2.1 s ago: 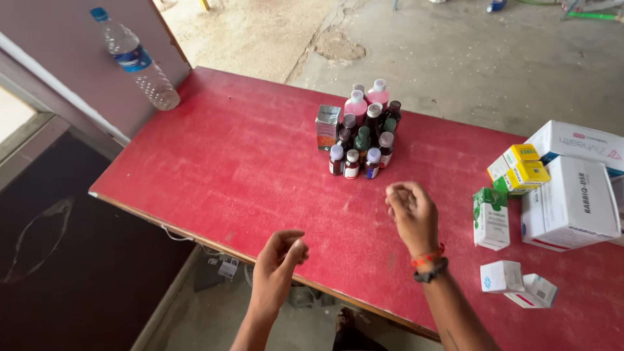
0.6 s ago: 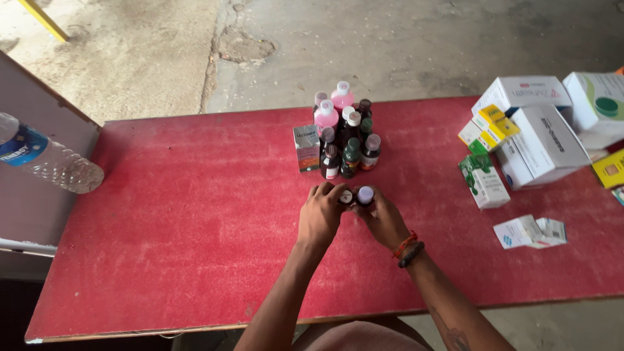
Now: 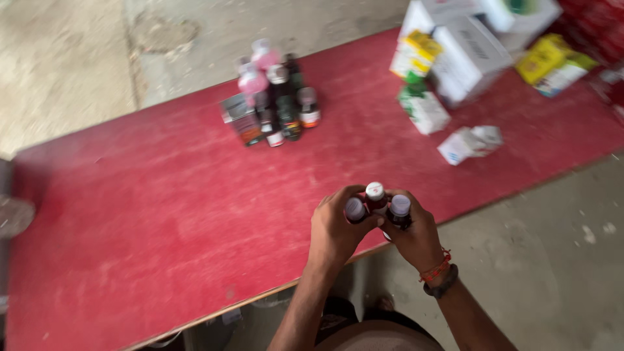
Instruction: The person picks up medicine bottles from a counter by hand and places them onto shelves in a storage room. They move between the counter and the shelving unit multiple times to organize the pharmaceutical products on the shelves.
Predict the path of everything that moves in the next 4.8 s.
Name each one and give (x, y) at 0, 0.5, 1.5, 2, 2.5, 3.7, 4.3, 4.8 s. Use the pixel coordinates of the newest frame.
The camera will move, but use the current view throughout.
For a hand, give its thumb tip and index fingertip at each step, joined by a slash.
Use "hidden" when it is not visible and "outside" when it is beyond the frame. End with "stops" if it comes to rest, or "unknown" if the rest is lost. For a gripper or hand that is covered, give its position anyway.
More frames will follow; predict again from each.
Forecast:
small brown bottle with lavender cap: (355, 210) (457, 243) outside outside outside outside outside outside
small brown bottle with white cap: (375, 199) (478, 265) outside outside outside hidden outside outside
small dark bottle with lavender cap: (398, 214) (480, 301) outside outside outside hidden hidden outside
left hand: (382, 220)/(363, 189) (473, 255)/(466, 230) outside outside outside unknown
right hand: (377, 217)/(383, 198) (461, 277)/(472, 263) outside outside outside unknown

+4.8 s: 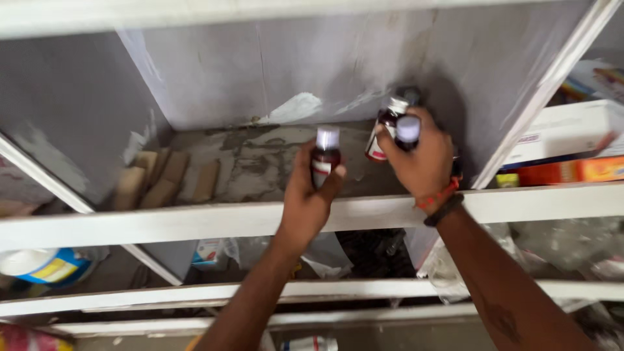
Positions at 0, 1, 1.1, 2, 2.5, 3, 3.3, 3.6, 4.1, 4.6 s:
small brown bottle with lavender cap: (326, 159) (376, 125) (378, 130) hidden hidden hidden hidden hidden (340, 84) hidden
small brown bottle with white cap: (386, 131) (393, 122) (396, 121) (382, 138) (374, 138) (374, 138) (374, 138) (374, 138) (374, 138) hidden
small dark bottle with lavender cap: (407, 138) (408, 142) (410, 142) (425, 149) (401, 141) (391, 138) (392, 153) (392, 153) (392, 153) hidden
left hand: (342, 168)/(327, 141) (374, 121)/(370, 109) (372, 125)/(367, 107) (381, 133)/(388, 124) (380, 155)/(406, 116) (396, 162)/(397, 138) (389, 153)/(386, 127) (384, 148)/(375, 133) (261, 302)/(257, 288) unknown
right hand: (381, 123)/(399, 113) (392, 127)/(416, 124) (393, 130)/(420, 122) (412, 129)/(430, 131) (381, 126)/(411, 123) (377, 136)/(402, 131) (378, 141)/(395, 138) (373, 148)/(384, 149) (307, 221)/(314, 226) unknown

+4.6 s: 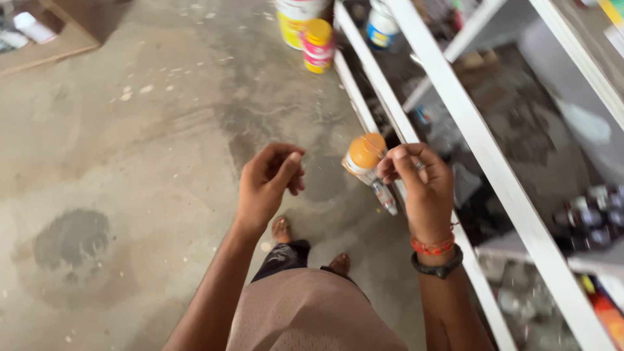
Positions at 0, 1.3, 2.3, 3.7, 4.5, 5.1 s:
left hand: (296, 157)/(301, 154) outside outside outside outside outside
right hand: (401, 150)/(391, 154) outside outside outside outside outside

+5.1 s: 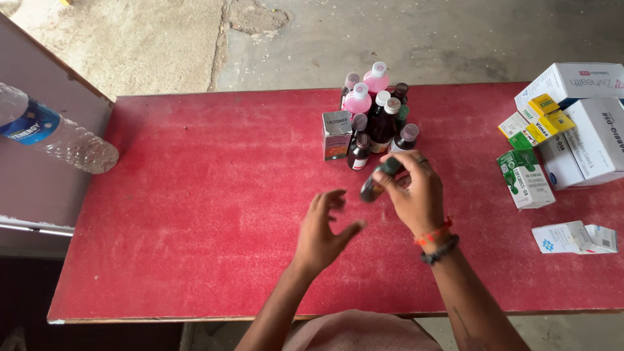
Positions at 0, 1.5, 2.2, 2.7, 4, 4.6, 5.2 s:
dark green bottle: (379, 180) (301, 233) (248, 331) outside hidden hidden hidden
brown bottle with maroon cap: (359, 152) (307, 194) (279, 281) outside outside hidden hidden
brown bottle with red and white label: (403, 141) (389, 143) (373, 338) outside outside hidden hidden
left hand: (360, 218)/(345, 194) (336, 237)/(325, 229) (287, 300)/(296, 293) outside outside unknown
right hand: (377, 169)/(388, 155) (376, 144)/(403, 133) (398, 306)/(374, 295) outside unknown

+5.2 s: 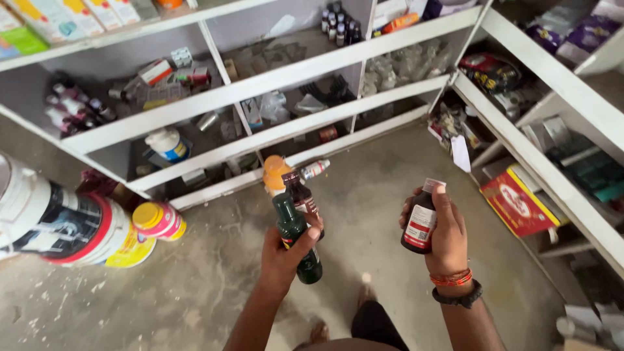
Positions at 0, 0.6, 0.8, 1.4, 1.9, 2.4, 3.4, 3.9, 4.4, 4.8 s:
dark green bottle: (296, 239) (322, 91) (319, 64) (303, 57) (300, 52) (307, 55) (307, 51) (306, 44) (310, 36) (305, 35)
brown bottle with maroon cap: (303, 202) (313, 104) (310, 82) (292, 61) (280, 35) (304, 44) (317, 36) stops
brown bottle with red and white label: (422, 218) (400, 38) (385, 18) (339, 28) (341, 50) stops
left hand: (316, 233)/(316, 227) (337, 67)/(336, 70) (333, 43)/(331, 44) (315, 49)/(312, 49) (311, 45)/(307, 49) (318, 59)/(316, 56) (317, 48)/(313, 52) (318, 49)/(305, 52) (311, 44)/(299, 47) (312, 45)/(300, 50)
right hand: (442, 189)/(418, 194) (409, 3)/(395, 18) outside/(382, 4) (335, 23)/(342, 17) (337, 46)/(341, 36) (326, 31)/(326, 21) (319, 18)/(319, 15) (309, 42)/(304, 38) (309, 31)/(309, 21) (302, 30)/(304, 21)

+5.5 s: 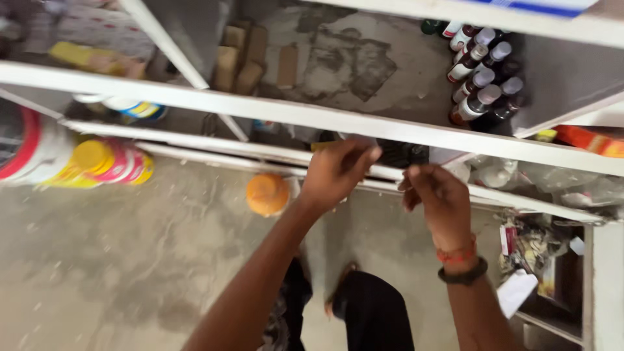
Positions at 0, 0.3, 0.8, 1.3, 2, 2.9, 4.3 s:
left hand: (372, 154)/(367, 155) (255, 316)/(266, 314) outside unknown
right hand: (416, 172)/(406, 177) (436, 303)/(422, 297) outside unknown

